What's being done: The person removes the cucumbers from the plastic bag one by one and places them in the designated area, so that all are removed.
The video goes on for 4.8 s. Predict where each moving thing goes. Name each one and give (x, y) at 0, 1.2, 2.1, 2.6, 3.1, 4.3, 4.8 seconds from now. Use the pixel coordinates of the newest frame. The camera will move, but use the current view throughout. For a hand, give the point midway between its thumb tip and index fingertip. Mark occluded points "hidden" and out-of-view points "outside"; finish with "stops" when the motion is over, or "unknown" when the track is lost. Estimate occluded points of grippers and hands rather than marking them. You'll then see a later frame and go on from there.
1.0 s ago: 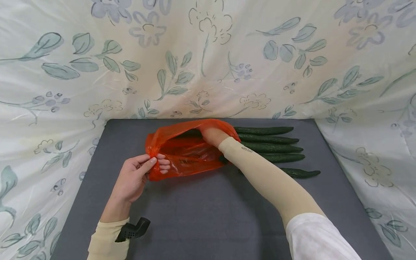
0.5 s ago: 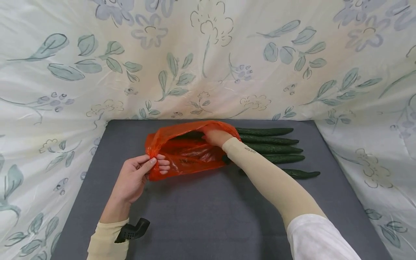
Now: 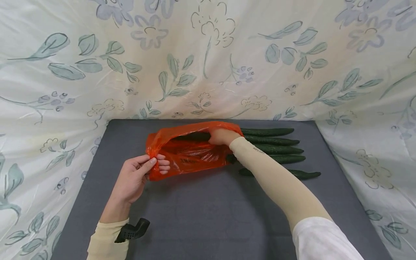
dark green cucumber: (202, 136) (194, 141) (193, 142) (195, 146) (199, 150) (231, 167) (249, 171)
left hand: (162, 160) (161, 159) (157, 158) (157, 158) (158, 156) (155, 155) (154, 155)
right hand: (209, 140) (193, 141) (193, 142) (199, 146) (210, 151) (255, 168) (269, 172)

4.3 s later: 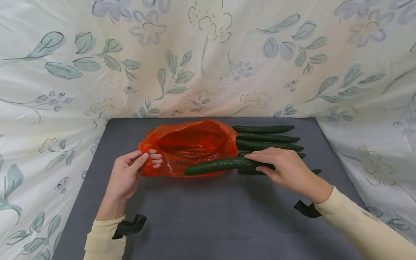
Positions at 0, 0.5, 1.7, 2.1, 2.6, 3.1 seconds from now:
dark green cucumber: (230, 164) (248, 168) (273, 186) (274, 186) stops
right hand: (254, 165) (269, 169) (295, 189) (295, 189) (296, 188) (299, 189)

